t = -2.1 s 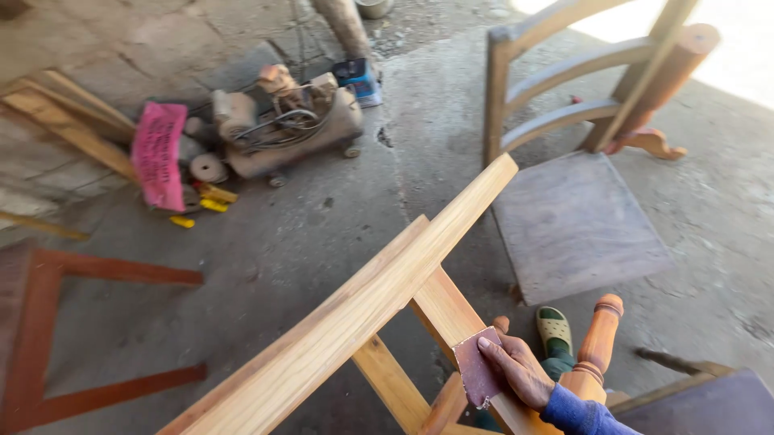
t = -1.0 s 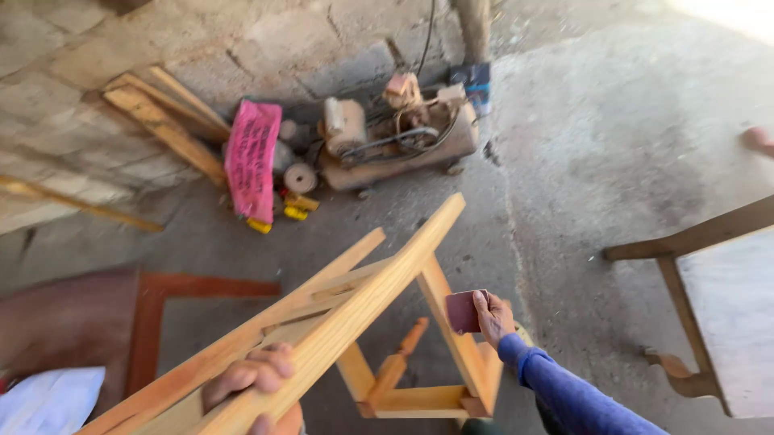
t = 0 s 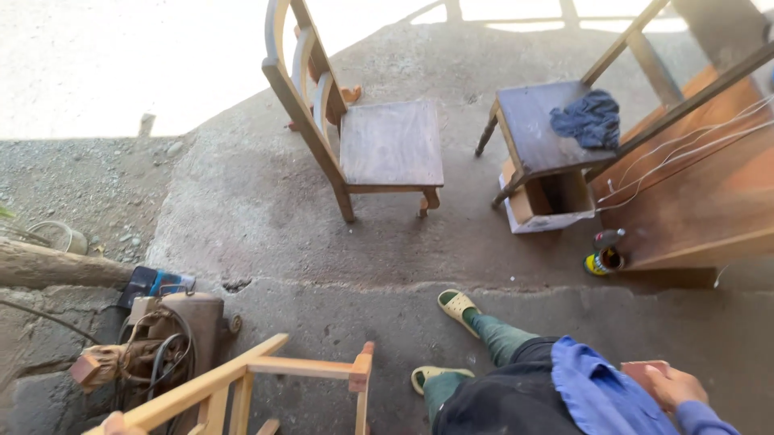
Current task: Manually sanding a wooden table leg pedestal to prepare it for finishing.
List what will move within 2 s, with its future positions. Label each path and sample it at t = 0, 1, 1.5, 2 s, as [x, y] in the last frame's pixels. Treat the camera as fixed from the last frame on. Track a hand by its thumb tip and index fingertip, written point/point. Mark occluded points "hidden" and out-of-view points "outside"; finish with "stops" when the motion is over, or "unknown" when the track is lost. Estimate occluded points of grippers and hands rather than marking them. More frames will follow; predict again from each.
light wooden chair frame: [254, 393] [245, 373] [277, 351] [273, 333]
maroon sandpaper piece: [642, 375] [649, 375] [615, 271] [518, 117]
left hand: [120, 402]/[98, 409] [168, 320]/[158, 353] unknown
right hand: [646, 364]/[652, 362] [648, 357]/[644, 356] [618, 259]/[619, 258] [532, 109]/[526, 109]

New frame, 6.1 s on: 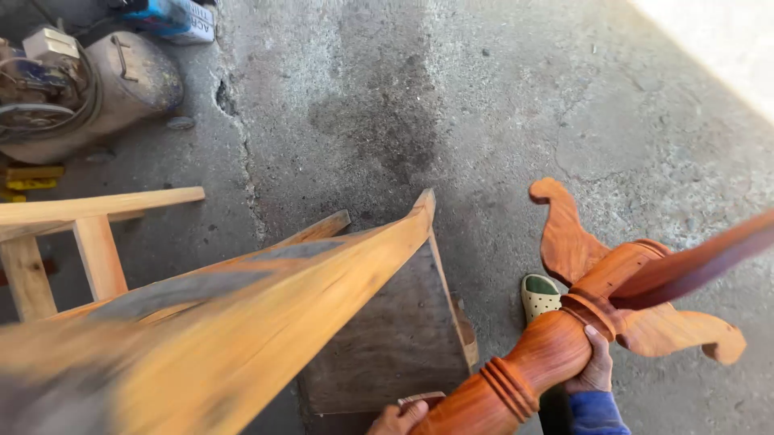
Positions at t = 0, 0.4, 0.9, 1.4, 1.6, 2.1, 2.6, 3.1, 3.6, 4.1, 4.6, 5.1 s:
maroon sandpaper piece: [421, 400] [279, 327] [285, 315] [282, 317] [282, 318] [287, 307] [280, 313] [283, 295] [287, 296] [283, 301] [309, 382] outside
three-footed wooden table pedestal: [562, 338] [448, 362] [406, 334] [417, 328] [417, 327] [423, 304] [423, 305] [419, 330] [417, 366] [408, 379] outside outside
left hand: [423, 410]/[428, 410] [277, 330]/[285, 324] [289, 327]/[273, 309] [285, 324]/[272, 309] [283, 321]/[274, 311] [288, 313]/[280, 307] [283, 317]/[275, 309] [281, 302]/[283, 296] [284, 301]/[288, 294] [283, 308]/[282, 299] [318, 387]/[309, 380] outside
right hand: [589, 326]/[572, 310] [470, 369]/[469, 336] [428, 343]/[427, 313] [431, 327]/[425, 307] [419, 349]/[418, 330] outside/[617, 414] [575, 363]/[563, 352] outside outside outside outside outside

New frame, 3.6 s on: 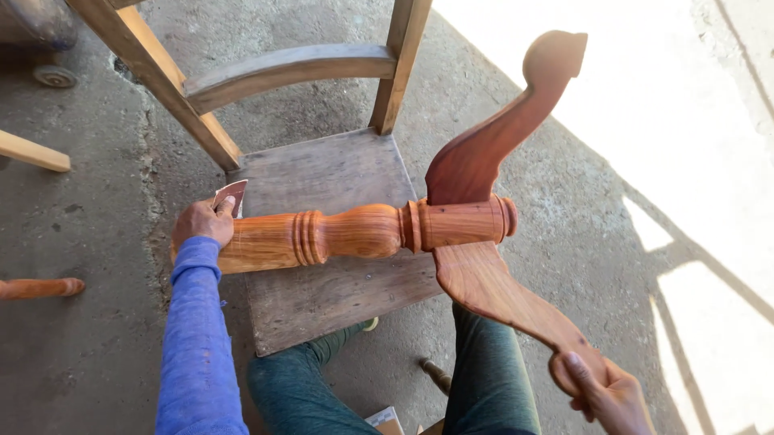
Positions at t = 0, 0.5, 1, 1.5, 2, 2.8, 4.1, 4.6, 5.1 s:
maroon sandpaper piece: [231, 197] [218, 218] [289, 231] [514, 337] [489, 326] [446, 331] [455, 334] [486, 365] [535, 411]
three-footed wooden table pedestal: [397, 228] [393, 234] [393, 249] [427, 277] [459, 298] [459, 314] [431, 304] [421, 308] [411, 300]
left hand: [231, 196]/[229, 201] [220, 221]/[213, 222] [296, 245]/[292, 221] [533, 376]/[538, 334] [517, 334]/[504, 321] [469, 335]/[459, 324] [478, 342]/[469, 328] [512, 381]/[506, 366] outside/[570, 430]
right hand: [571, 353]/[569, 359] [606, 334]/[611, 314] [604, 312]/[614, 285] [629, 377]/[641, 370] [616, 397]/[630, 403] [608, 412]/[620, 419] outside/[589, 398] [608, 432]/[557, 386] [602, 415]/[559, 380]

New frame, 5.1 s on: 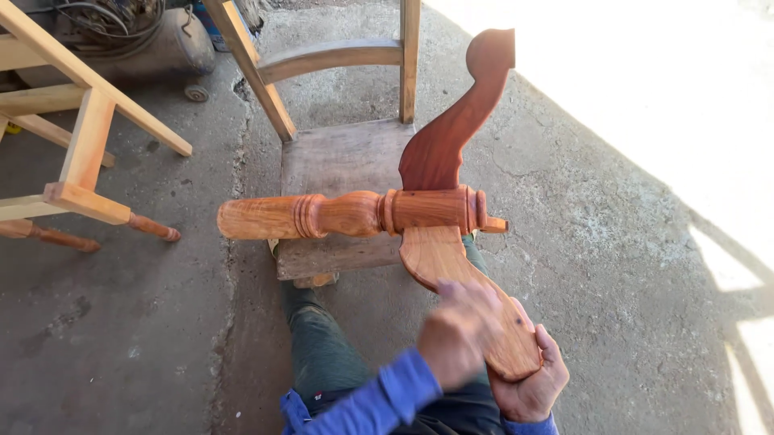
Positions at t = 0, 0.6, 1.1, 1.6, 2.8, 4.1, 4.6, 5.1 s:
maroon sandpaper piece: [469, 302] [451, 278] [445, 296] [438, 279] [497, 342] [391, 274] [414, 272] [382, 263]
three-footed wooden table pedestal: [385, 211] [384, 215] [385, 222] [385, 226] [383, 227] [378, 227] [374, 209] [376, 225]
left hand: [480, 330]/[499, 323] [467, 300]/[478, 297] [460, 320]/[474, 311] [447, 293]/[461, 286] [502, 359]/[515, 337] [423, 299]/[425, 284] [443, 301]/[448, 299] [414, 269]/[408, 250]
right hand: [543, 330]/[514, 304] [545, 340]/[511, 317] [535, 356]/[504, 333] [527, 356]/[494, 336] [528, 357]/[502, 335] [510, 364]/[464, 342] [511, 345]/[490, 303] [503, 373]/[483, 325]

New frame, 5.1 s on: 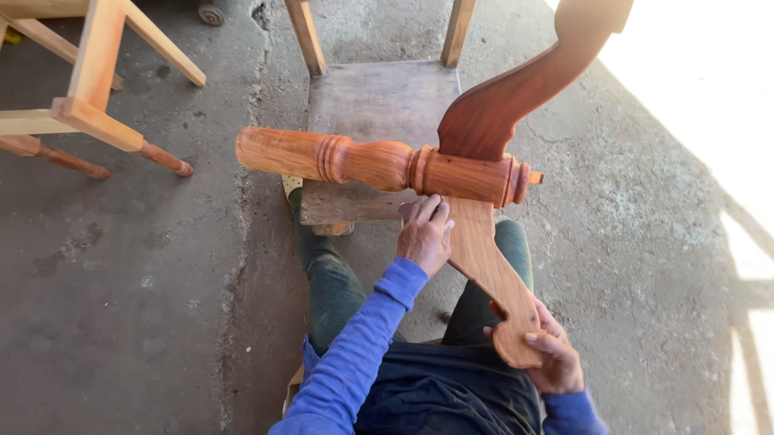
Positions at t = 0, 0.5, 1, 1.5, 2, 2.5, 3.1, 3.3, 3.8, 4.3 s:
maroon sandpaper piece: [415, 210] [416, 212] [410, 243] [420, 215] [410, 248] [429, 224] [419, 247] [422, 263] [427, 264] [426, 247]
left hand: [449, 221]/[445, 199] [444, 230]/[444, 211] [432, 256]/[430, 237] [432, 225]/[433, 210] [443, 259]/[441, 239] [438, 244]/[441, 222] [440, 257]/[423, 228] [425, 247]/[430, 243] [442, 255]/[443, 246] [442, 248]/[427, 228]
right hand: [537, 334]/[517, 285] [482, 316]/[493, 300] [485, 315]/[493, 297] [494, 321]/[497, 301] [491, 319]/[496, 296] [483, 317]/[487, 296] [480, 318]/[487, 302] [480, 320]/[487, 303] stops

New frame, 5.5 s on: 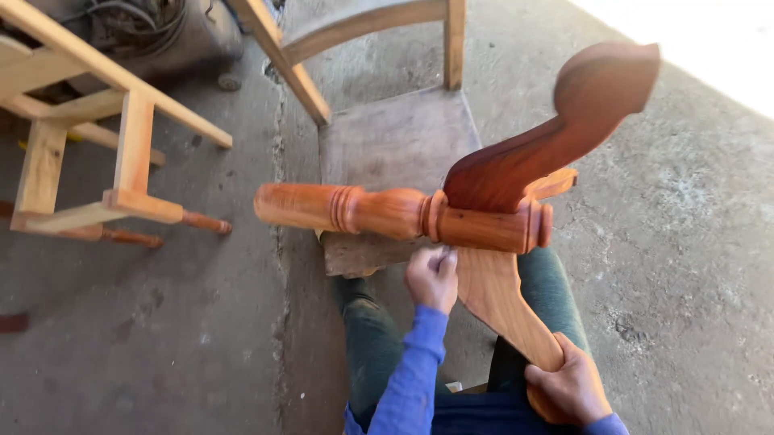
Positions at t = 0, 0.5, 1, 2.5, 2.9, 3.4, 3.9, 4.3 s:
maroon sandpaper piece: [443, 256] [441, 289] [449, 258] [475, 288] [486, 299] [489, 281] [544, 284] [540, 239]
three-footed wooden table pedestal: [429, 215] [426, 219] [425, 217] [425, 218] [419, 219] [425, 210] [420, 200] [410, 191]
left hand: [451, 260]/[445, 261] [454, 273]/[450, 273] [457, 260]/[452, 263] [486, 282]/[480, 278] [498, 295]/[490, 292] [500, 282]/[492, 278] [552, 304]/[551, 287] [549, 247]/[554, 236]
right hand: [528, 373]/[530, 352] [524, 364]/[528, 344] [524, 376]/[528, 355] [521, 361]/[531, 342] [519, 364]/[529, 345] [520, 349]/[531, 330] [544, 317]/[547, 275] [609, 256]/[578, 240]

